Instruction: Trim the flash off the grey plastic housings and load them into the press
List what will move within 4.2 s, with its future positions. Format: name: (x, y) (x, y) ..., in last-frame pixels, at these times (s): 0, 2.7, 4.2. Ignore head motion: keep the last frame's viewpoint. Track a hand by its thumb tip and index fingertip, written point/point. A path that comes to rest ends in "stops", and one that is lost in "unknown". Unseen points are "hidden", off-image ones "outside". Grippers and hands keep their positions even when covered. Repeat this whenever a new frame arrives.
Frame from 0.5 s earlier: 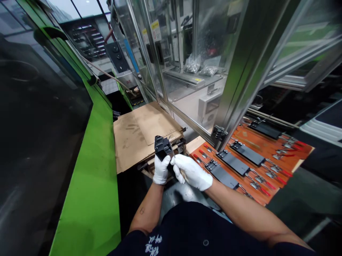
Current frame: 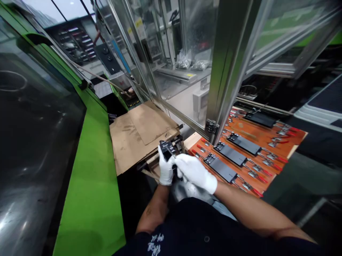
grey plastic housing: (168, 153) outside hidden
left hand: (172, 154)/(159, 143) outside unknown

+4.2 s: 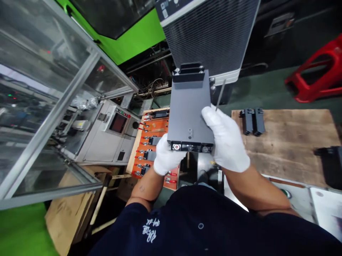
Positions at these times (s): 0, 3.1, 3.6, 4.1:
grey plastic housing: (190, 110) (135, 102) (128, 108) (138, 115)
thin metal trimming tool: (220, 97) (153, 159) (170, 152) (183, 145)
left hand: (190, 149)/(179, 139) (158, 134)/(149, 128) (140, 139)/(138, 131) (156, 144)/(151, 138)
right hand: (204, 109)/(194, 104) (160, 180)/(157, 175) (173, 165)/(168, 167) (180, 150)/(175, 151)

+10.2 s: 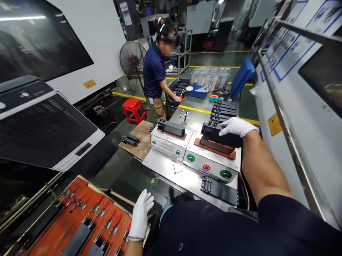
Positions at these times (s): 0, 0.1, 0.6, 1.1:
grey plastic housing: (220, 135) (219, 137) (213, 143) (217, 144)
left hand: (144, 193)/(146, 189) (148, 183)/(149, 180) (180, 167)/(180, 164) (191, 157)/(191, 158)
right hand: (220, 132)/(220, 127) (219, 135)/(219, 129) (211, 141)/(212, 136) (226, 174)/(225, 174)

